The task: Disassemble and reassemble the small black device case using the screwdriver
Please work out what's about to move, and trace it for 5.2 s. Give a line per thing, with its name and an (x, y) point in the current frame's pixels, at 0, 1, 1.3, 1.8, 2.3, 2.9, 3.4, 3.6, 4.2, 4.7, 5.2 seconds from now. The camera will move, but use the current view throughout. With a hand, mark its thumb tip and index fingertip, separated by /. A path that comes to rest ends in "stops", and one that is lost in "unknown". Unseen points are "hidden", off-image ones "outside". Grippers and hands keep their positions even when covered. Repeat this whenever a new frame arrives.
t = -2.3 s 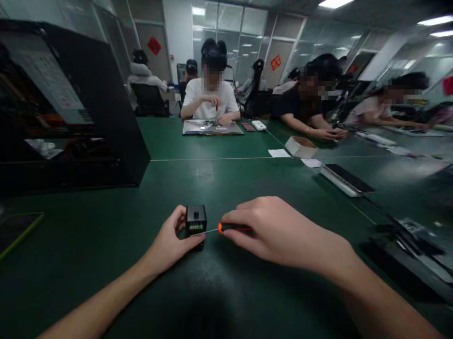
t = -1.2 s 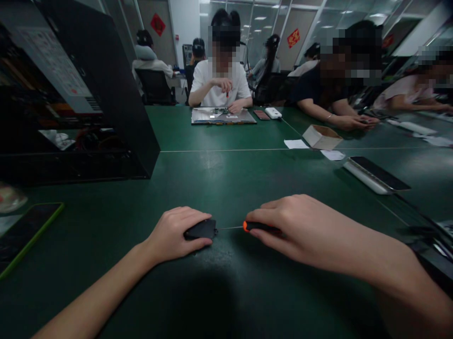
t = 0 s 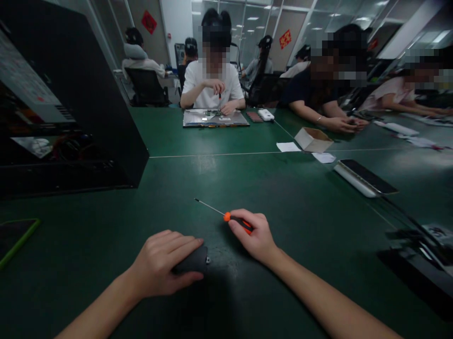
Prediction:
orange and black screwdriver: (231, 218) (272, 231) (265, 237) (266, 237) (258, 246) (251, 239) (244, 238) (242, 239) (233, 245) (248, 242) (246, 246)
small black device case cover: (191, 260) (209, 239) (210, 239) (208, 241) (206, 243) (205, 242) (199, 241) (201, 230) (205, 232) stops
left hand: (199, 272)/(203, 243) (223, 249)/(220, 230) (224, 251)/(218, 230) (222, 250)/(217, 231) (219, 253)/(215, 232) (218, 251)/(214, 229) (204, 248)/(205, 225) (207, 236)/(201, 219) (207, 244)/(203, 225) stops
right hand: (229, 221)/(225, 220) (269, 234)/(257, 229) (264, 240)/(252, 235) (260, 238)/(251, 236) (259, 248)/(254, 247) (241, 244)/(238, 241) (239, 243)/(237, 239) (236, 244)/(234, 238) (230, 249)/(231, 243) (245, 245)/(244, 241) (248, 244)/(242, 242)

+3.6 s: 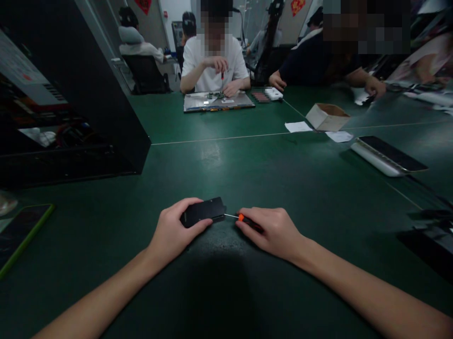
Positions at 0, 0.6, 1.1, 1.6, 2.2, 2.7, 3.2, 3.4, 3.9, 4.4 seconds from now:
orange and black screwdriver: (244, 219) (235, 225) (250, 222) (247, 226) (231, 228) (227, 231) (225, 233) (239, 232) (246, 202) (239, 201)
small black device case cover: (203, 212) (207, 214) (208, 216) (208, 215) (211, 217) (213, 221) (213, 221) (212, 220) (213, 223) (216, 225)
left hand: (208, 218)/(203, 202) (210, 225)/(205, 207) (210, 227)/(206, 209) (211, 226)/(207, 207) (211, 230)/(208, 210) (215, 236)/(212, 212) (215, 236)/(212, 213) (214, 236)/(211, 213) (213, 236)/(213, 214) (215, 239)/(216, 217)
right hand: (239, 224)/(237, 219) (232, 229)/(234, 224) (248, 226)/(247, 222) (250, 225)/(244, 223) (237, 233)/(232, 228) (237, 236)/(229, 235) (234, 239)/(227, 233) (246, 235)/(239, 230) (246, 204)/(249, 201) (234, 235)/(227, 219)

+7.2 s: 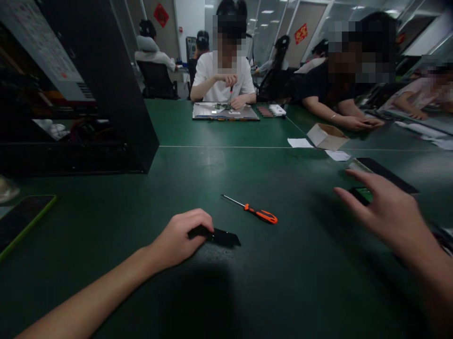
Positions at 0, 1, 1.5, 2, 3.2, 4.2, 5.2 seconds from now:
small black device case cover: (216, 236) (318, 211) (366, 199) (370, 203) hidden (377, 211) (377, 211)
left hand: (206, 232)/(212, 235) (212, 238)/(222, 244) (214, 241)/(225, 248) (215, 246)/(227, 253) (216, 246)/(228, 253) (216, 249)/(228, 255) (217, 249)/(228, 258)

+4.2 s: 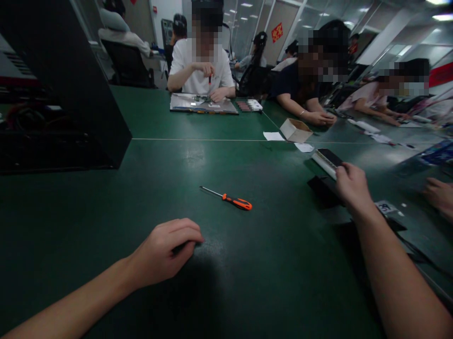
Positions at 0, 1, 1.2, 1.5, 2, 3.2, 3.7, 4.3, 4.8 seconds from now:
orange and black screwdriver: (227, 198) (227, 198) (227, 198) (227, 198) (226, 197) (219, 222) (220, 222) (219, 221) (220, 227)
small black device case with green connector: hidden hidden (350, 231) (224, 233) (199, 224) (194, 217) (196, 218) (195, 219) (192, 222)
left hand: (193, 239)/(204, 244) (193, 240)/(205, 246) (195, 238)/(207, 240) (203, 246)/(205, 213) (197, 232)/(200, 212) (199, 234)/(187, 193) (200, 229)/(184, 189) (200, 231)/(186, 193) (200, 240)/(187, 190)

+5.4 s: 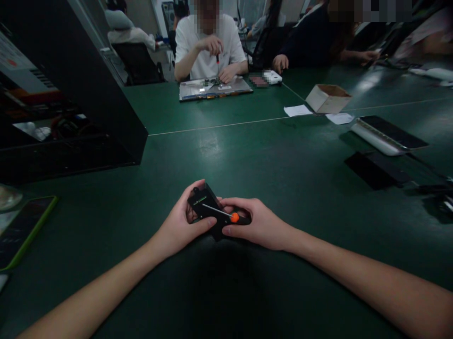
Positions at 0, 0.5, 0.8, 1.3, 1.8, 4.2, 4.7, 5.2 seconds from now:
orange and black screwdriver: (236, 218) (236, 220) (236, 221) (235, 219) (234, 222) (233, 203) (243, 220) (239, 241)
small black device case with green connector: (208, 208) (208, 209) (208, 209) (208, 201) (207, 201) (188, 186) (201, 195) (199, 194)
left hand: (216, 219)/(206, 183) (219, 221)/(209, 195) (218, 220)/(207, 194) (225, 224)/(221, 202) (221, 225)/(215, 198) (205, 201)/(192, 183) (214, 213)/(194, 178) (212, 210)/(196, 180)
right hand: (222, 234)/(212, 203) (222, 235)/(211, 203) (222, 236)/(211, 204) (216, 234)/(211, 202) (217, 232)/(211, 206) (249, 214)/(230, 207) (256, 226)/(244, 231) (245, 280)/(250, 297)

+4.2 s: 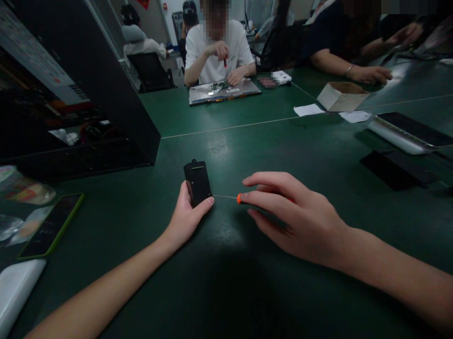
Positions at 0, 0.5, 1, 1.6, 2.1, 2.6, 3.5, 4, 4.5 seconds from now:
orange and black screwdriver: (243, 199) (252, 214) (249, 234) (251, 226) (256, 216) (254, 214) (247, 206) (248, 209) (244, 209)
small black device case with green connector: (199, 185) (211, 193) (209, 192) (210, 192) (214, 195) stops
left hand: (214, 199)/(202, 182) (223, 211)/(205, 177) (221, 208)/(206, 180) (221, 209)/(209, 181) (225, 214)/(212, 182) (225, 213)/(213, 183) (224, 212)/(209, 179) stops
right hand: (258, 210)/(240, 202) (265, 221)/(254, 225) (255, 270)/(260, 287) (262, 257)/(259, 264) (269, 217)/(271, 224) (269, 222)/(280, 232) (264, 223)/(257, 214) (258, 226)/(248, 203) (265, 226)/(234, 215)

